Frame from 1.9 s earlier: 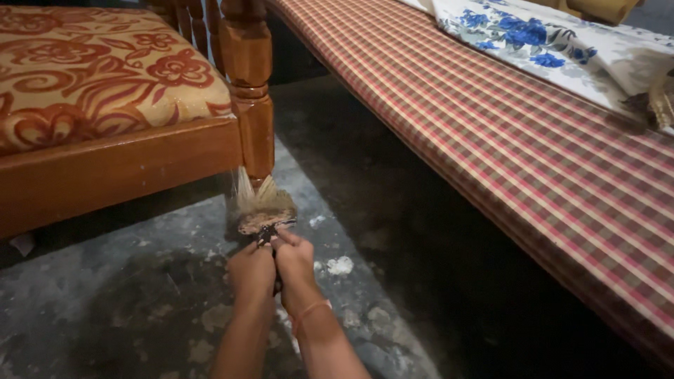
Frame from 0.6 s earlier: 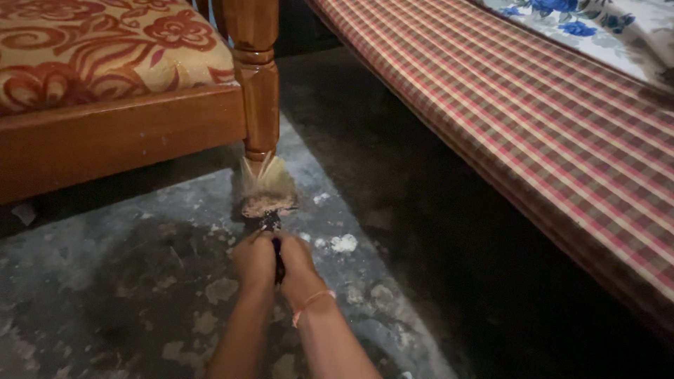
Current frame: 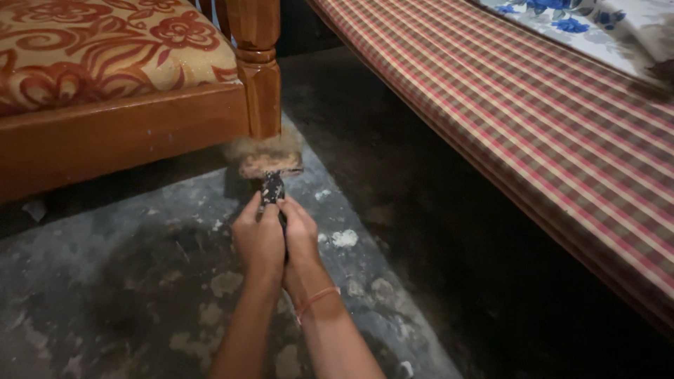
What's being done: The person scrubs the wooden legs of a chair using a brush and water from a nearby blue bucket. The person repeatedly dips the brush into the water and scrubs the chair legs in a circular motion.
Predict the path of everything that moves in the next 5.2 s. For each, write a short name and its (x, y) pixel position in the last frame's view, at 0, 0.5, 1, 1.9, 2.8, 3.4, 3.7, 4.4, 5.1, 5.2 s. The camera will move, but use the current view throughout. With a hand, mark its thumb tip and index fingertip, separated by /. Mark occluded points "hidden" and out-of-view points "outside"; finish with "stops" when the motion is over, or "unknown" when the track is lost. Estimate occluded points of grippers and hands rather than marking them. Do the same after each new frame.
wide paintbrush with black handle: (271, 171) (270, 192) (266, 228) (266, 157) (264, 205) (254, 179) (251, 178) (316, 185) (288, 158) (288, 160)
left hand: (272, 200)/(265, 188) (271, 223)/(269, 213) (268, 246)/(273, 249) (265, 202)/(263, 189) (261, 237)/(275, 226) (252, 206)/(266, 199) (252, 204)/(257, 209) (300, 221)/(314, 227) (282, 173)/(290, 180) (281, 183)/(294, 188)
right hand: (283, 201)/(274, 193) (277, 222)/(271, 218) (273, 247)/(267, 249) (276, 195)/(272, 187) (266, 227)/(269, 223) (254, 201)/(257, 196) (253, 205)/(254, 198) (307, 208)/(318, 199) (286, 174)/(283, 164) (287, 181)/(285, 168)

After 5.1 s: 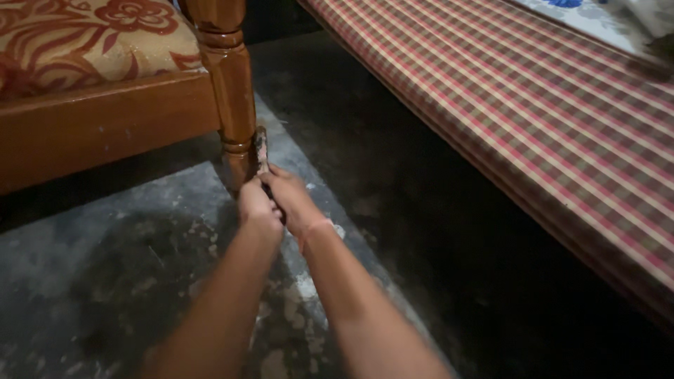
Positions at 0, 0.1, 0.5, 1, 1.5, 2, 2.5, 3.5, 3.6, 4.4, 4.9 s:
wide paintbrush with black handle: (262, 158) (263, 160) (240, 189) (195, 209) (236, 197) (295, 211) (245, 206) (217, 195) (220, 198) (287, 205) (245, 194)
left hand: (257, 174)/(266, 181) (257, 185)/(270, 190) (243, 224)/(260, 222) (205, 238)/(217, 230) (236, 228)/(247, 236) (285, 237)/(295, 249) (238, 231)/(242, 240) (215, 219)/(224, 219) (219, 220)/(228, 221) (284, 230)/(291, 237) (235, 224)/(243, 234)
right hand: (261, 175)/(258, 165) (262, 183)/(259, 168) (248, 219)/(247, 200) (205, 236)/(200, 221) (240, 228)/(242, 211) (291, 235)/(294, 217) (242, 233)/(245, 219) (218, 216)/(217, 207) (221, 219)/(219, 209) (290, 229)/(290, 217) (243, 221)/(248, 207)

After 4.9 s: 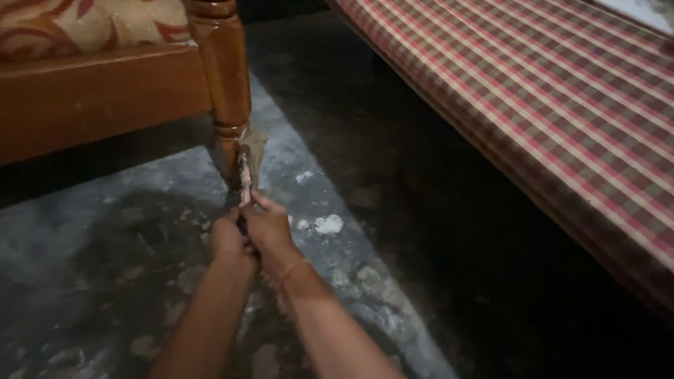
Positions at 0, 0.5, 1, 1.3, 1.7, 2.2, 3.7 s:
wide paintbrush with black handle: (245, 177) (187, 199) (227, 160) (268, 168) (290, 148) (185, 159) hidden
left hand: (235, 208)/(243, 217) (183, 233)/(198, 235) (223, 188)/(237, 196) (266, 200)/(281, 209) (279, 175)/(289, 185) (174, 195)/(184, 209) unknown
right hand: (242, 204)/(248, 191) (190, 235)/(193, 216) (229, 190)/(231, 173) (276, 201)/(276, 185) (290, 178)/(291, 163) (179, 194)/(186, 174) unknown

